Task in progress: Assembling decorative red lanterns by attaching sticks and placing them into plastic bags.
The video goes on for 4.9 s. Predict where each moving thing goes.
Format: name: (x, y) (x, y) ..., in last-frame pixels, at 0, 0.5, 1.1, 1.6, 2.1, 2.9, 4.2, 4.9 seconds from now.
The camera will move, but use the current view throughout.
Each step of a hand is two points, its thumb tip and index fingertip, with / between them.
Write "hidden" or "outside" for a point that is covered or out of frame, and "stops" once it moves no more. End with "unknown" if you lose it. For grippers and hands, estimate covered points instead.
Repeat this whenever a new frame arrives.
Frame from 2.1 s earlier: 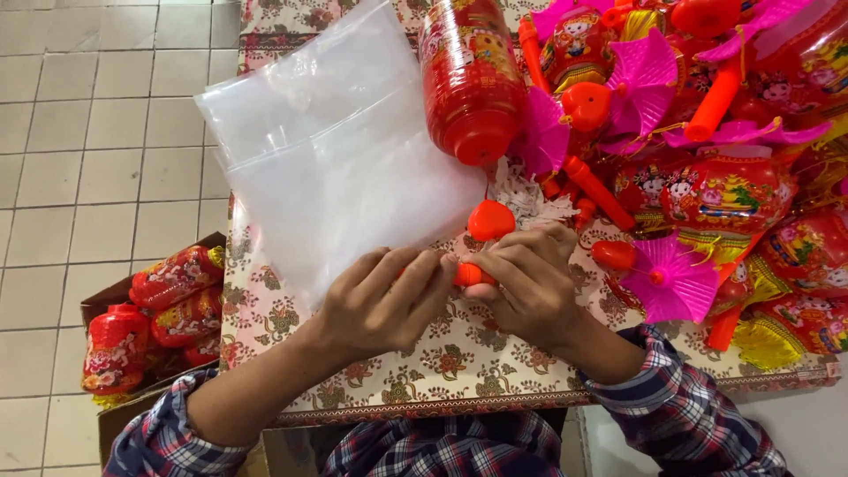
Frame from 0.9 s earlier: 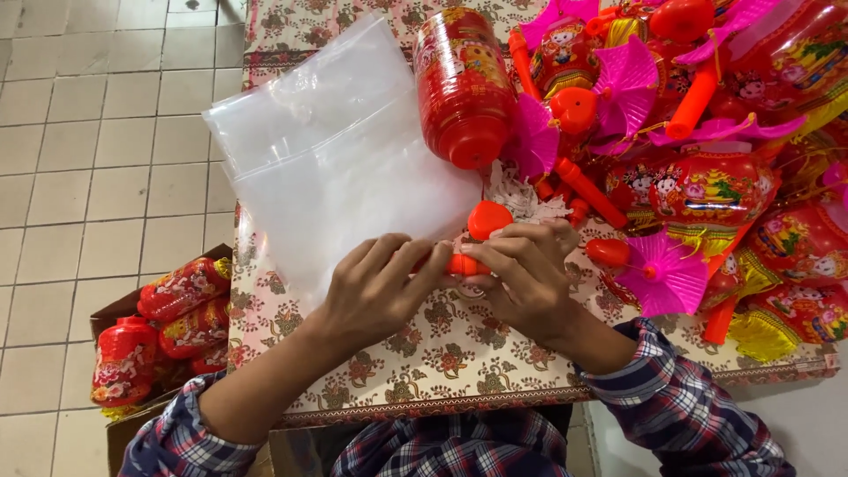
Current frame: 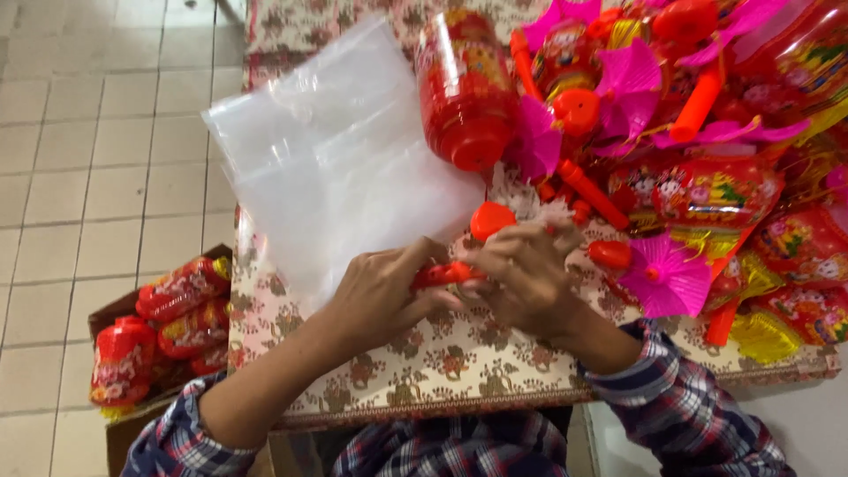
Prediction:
orange tubular lantern handle: (424, 277) (411, 253) (428, 277) (397, 251) (402, 238) (399, 236) (408, 244) (408, 247)
small orange handle cap: (466, 272) (489, 239) (478, 250) (470, 258) stops
blue AA battery: hidden (432, 242) (457, 273) (476, 278) (461, 288) (457, 304) stops
blue AA battery: hidden hidden hidden hidden hidden hidden (479, 277) (468, 294)
orange rounded plastic lantern piece: (492, 221) (506, 204) (499, 201) stops
left hand: (461, 301)/(445, 264) (431, 265)/(441, 248) (455, 276)/(451, 280) (402, 242)/(408, 263) (412, 236)/(421, 222) (436, 252)/(444, 260) (433, 253)/(430, 234) (433, 252)/(432, 228)
right hand: (464, 280)/(464, 253) (482, 243)/(485, 221) (452, 283)/(456, 261) (484, 272)/(482, 260) (467, 278)/(466, 272) (470, 266)/(441, 258) (491, 258)/(480, 258) (466, 285)/(461, 273)

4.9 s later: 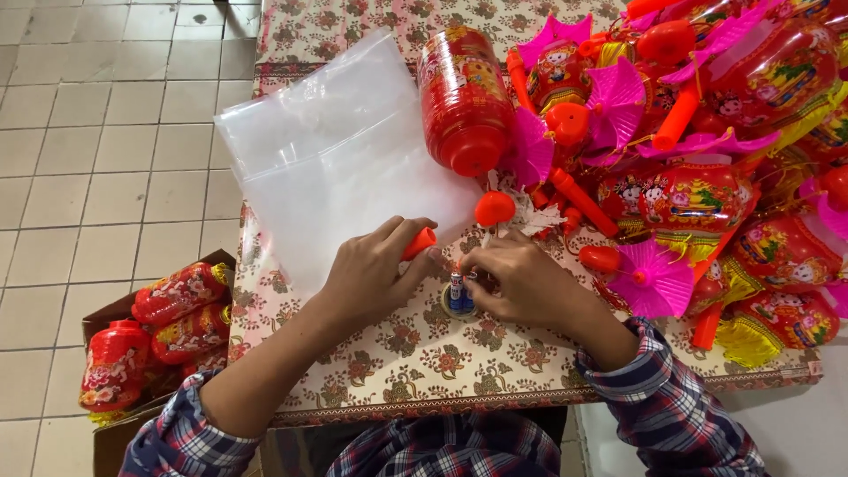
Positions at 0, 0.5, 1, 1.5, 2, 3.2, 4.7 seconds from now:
orange tubular lantern handle: (411, 246) (430, 272) (432, 259) (429, 273) (428, 271) (427, 256) (433, 254)
left hand: (435, 251)/(434, 229) (459, 291)/(461, 253) (450, 265)/(457, 239) (453, 279)/(450, 270) (448, 287)/(449, 257) (436, 261)/(443, 244) (449, 268)/(438, 242)
right hand: (465, 287)/(460, 275) (501, 270)/(476, 253) (479, 261)/(475, 240) (466, 272)/(455, 269) (459, 279)/(456, 260) (478, 258)/(469, 240) (479, 258)/(478, 237)

